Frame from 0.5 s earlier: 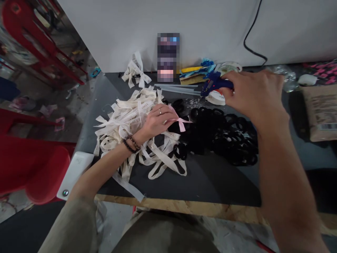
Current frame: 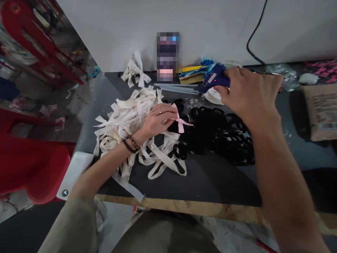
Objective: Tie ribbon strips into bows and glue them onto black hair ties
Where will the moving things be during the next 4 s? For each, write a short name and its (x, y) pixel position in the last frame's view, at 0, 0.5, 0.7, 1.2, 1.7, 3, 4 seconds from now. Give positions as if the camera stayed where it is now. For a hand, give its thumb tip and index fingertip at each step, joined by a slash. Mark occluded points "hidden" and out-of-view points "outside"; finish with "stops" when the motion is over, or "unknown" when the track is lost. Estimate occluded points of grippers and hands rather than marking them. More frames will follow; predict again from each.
blue hot glue gun: (216, 78) (211, 80) (210, 81) (213, 76) (208, 77) (201, 86) (201, 87)
right hand: (217, 87)/(225, 78) (212, 88)/(217, 82) (209, 86)/(215, 83) (203, 92)/(218, 76) (203, 90)/(212, 79) (203, 94)/(200, 84) (200, 96)/(201, 84)

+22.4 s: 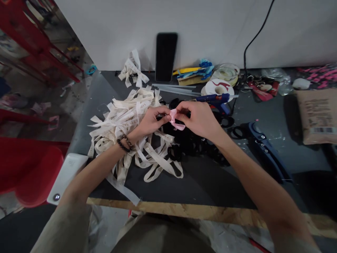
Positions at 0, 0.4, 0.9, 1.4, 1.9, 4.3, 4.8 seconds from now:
pink ribbon bow: (174, 119) (174, 120) (170, 109) (170, 112) (170, 106) stops
black hair tie: (168, 124) (167, 125) (160, 120) stops
left hand: (178, 119)/(170, 121) (177, 117)/(168, 121) (166, 102)/(160, 107) (167, 106)/(164, 102) (168, 104)/(159, 104) (167, 101)/(163, 101) (169, 104)/(165, 102)
right hand: (171, 115)/(173, 117) (170, 109)/(171, 114) (167, 111)/(172, 113) (171, 112)/(170, 114) (182, 96)/(191, 86) unknown

